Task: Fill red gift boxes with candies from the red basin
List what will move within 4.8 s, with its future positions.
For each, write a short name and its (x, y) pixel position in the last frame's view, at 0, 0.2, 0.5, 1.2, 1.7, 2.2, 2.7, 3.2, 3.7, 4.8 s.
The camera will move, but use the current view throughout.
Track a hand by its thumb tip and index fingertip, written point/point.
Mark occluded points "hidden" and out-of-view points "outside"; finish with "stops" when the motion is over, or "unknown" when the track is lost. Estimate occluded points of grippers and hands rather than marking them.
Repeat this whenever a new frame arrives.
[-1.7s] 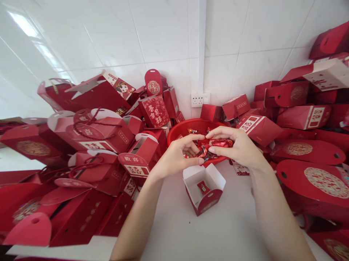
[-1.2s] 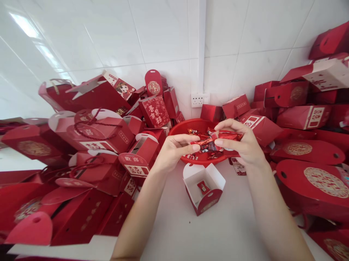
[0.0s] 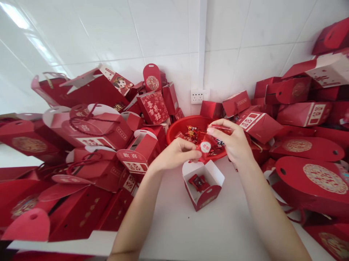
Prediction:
small red gift box with round emblem: (203, 186) (203, 186) (203, 186) (203, 186) (202, 190) (202, 194) (205, 195) (204, 201) (203, 201) (190, 223)
handful of red wrapped candies: (221, 135) (223, 138) (216, 141) (204, 186) (204, 186) (204, 186) hidden hidden hidden hidden
red candy packet with round white logo: (206, 147) (197, 187) (195, 195) (195, 195) (195, 195) hidden hidden hidden hidden hidden
left hand: (205, 155)/(198, 165) (199, 184)/(194, 189) (201, 158)/(203, 159) (192, 157)/(194, 156) (190, 178)/(190, 171) (193, 181)/(193, 173) (200, 179)/(196, 164) (194, 183)/(191, 168) (201, 200)/(197, 184) (192, 236)/(191, 193)
right hand: (207, 128)/(211, 128) (217, 125)/(217, 123) (209, 130)/(208, 132) (204, 166)/(201, 169) (214, 174)/(215, 166) (214, 191)/(206, 177) (213, 200)/(211, 199) (212, 198)/(211, 197) (210, 191)/(208, 177) (217, 189)/(213, 176)

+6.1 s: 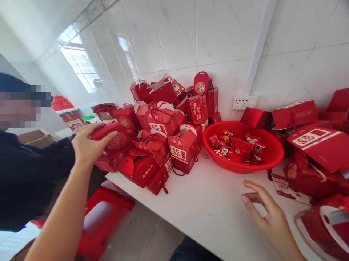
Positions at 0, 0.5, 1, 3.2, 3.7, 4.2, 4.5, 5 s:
small red gift box with round emblem: (112, 139) (128, 129) stops
red gift box with cord handles: (332, 228) (332, 228) (332, 228) (332, 228) outside (279, 196) (241, 188) (235, 188)
right hand: (245, 195)/(243, 184) (244, 197)/(241, 186) (240, 197)/(237, 189) (237, 177)/(237, 175) (248, 199)/(241, 190) (263, 186)/(261, 184) (269, 187)/(261, 182) (241, 194)/(236, 184)

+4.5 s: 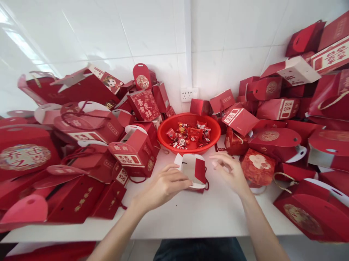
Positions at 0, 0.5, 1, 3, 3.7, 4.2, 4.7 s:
red gift box with cord handles: (192, 173) (189, 174) (192, 175) (183, 175) stops
left hand: (185, 184)/(193, 187) (192, 195)/(194, 193) (191, 199)/(191, 166) unknown
right hand: (212, 163)/(207, 161) (194, 178)/(190, 170) (205, 170)/(204, 164) (205, 120)/(205, 119) stops

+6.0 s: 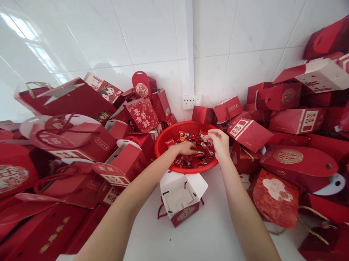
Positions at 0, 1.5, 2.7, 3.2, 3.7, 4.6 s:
red, gold and white candy packets: (206, 136) (209, 133) (214, 129) stops
left hand: (196, 154)/(197, 153) (192, 146)/(195, 143) (196, 148)/(201, 141) unknown
right hand: (209, 133)/(209, 132) (214, 128)/(216, 132) (218, 128)/(220, 129) stops

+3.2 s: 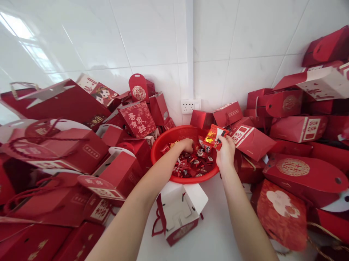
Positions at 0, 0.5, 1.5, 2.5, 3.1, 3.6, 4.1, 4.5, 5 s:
dark red candy with white lettering: hidden hidden hidden hidden (193, 140) (184, 171) (174, 224) stops

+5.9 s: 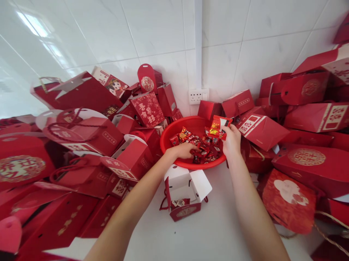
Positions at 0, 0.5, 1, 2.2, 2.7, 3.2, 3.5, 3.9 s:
red, gold and white candy packets: (219, 127) (218, 128) (218, 128) (200, 132) (180, 195) (183, 202) (182, 204) (177, 200)
red candy with white label: hidden (194, 153) (196, 155) (176, 198) (176, 198) (176, 198) (176, 198) hidden
left hand: (192, 157)/(200, 153) (186, 159)/(197, 152) (191, 161)/(196, 159) (161, 188)/(171, 180) (162, 186)/(169, 180) stops
right hand: (221, 126)/(223, 124) (221, 127)/(222, 124) (220, 127)/(222, 125) (203, 130)/(205, 128) (180, 182)/(174, 186) (183, 193)/(181, 200) (188, 197)/(185, 205) (183, 203)/(189, 216)

